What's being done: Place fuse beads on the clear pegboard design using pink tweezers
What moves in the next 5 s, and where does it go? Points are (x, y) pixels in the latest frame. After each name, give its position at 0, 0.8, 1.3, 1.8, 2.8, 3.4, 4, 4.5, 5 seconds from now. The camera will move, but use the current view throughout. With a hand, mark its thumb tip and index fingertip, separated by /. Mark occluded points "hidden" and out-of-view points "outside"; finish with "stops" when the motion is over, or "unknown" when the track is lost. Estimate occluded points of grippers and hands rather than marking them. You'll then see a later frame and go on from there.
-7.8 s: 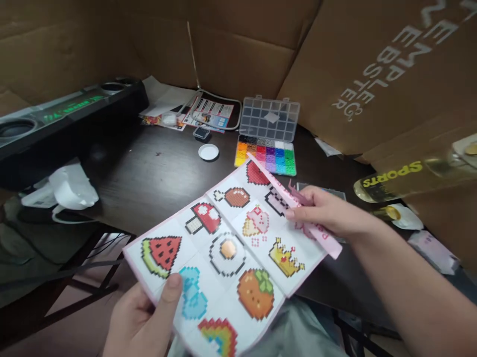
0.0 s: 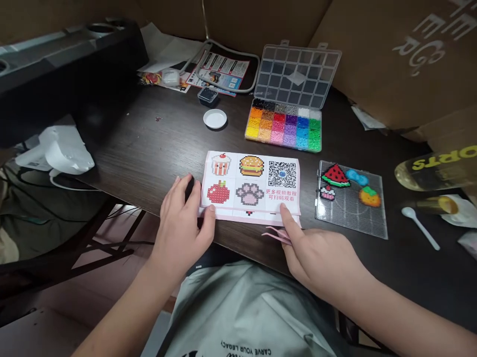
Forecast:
pink tweezers: (279, 234) (304, 257) (291, 267) (303, 263) (312, 270) (315, 271) (328, 260) (326, 263) (325, 267)
left hand: (210, 206)/(200, 182) (210, 206)/(226, 161) (241, 108)/(255, 72) (248, 102)/(255, 102) (248, 120)/(253, 119) (269, 106)/(277, 110) (267, 85)/(290, 57) (272, 119)/(276, 118) (275, 108)/(273, 117)
right hand: (293, 233)/(283, 207) (293, 246)/(296, 253) (283, 256)/(286, 262) (290, 261)/(294, 265) (277, 270)/(284, 260) (294, 257)/(304, 269) (296, 254)/(303, 269) unknown

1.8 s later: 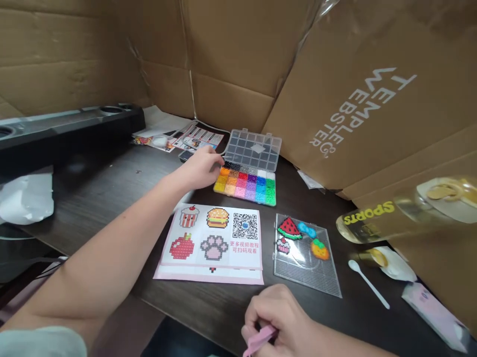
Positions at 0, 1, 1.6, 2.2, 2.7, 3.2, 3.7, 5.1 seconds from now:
pink tweezers: (260, 339) (265, 348) (268, 349) (280, 331) (278, 336) (276, 342) (274, 348) hidden
left hand: (218, 167)/(225, 166) (218, 179)/(222, 179) (229, 174)/(237, 176) (221, 165)/(239, 149) (237, 180)/(242, 178) (237, 173)/(239, 177) (236, 173)/(240, 172) (221, 167)/(229, 169)
right hand: (247, 336)/(252, 342) (228, 351)/(240, 335) (248, 330)/(258, 347) (249, 325)/(258, 347) unknown

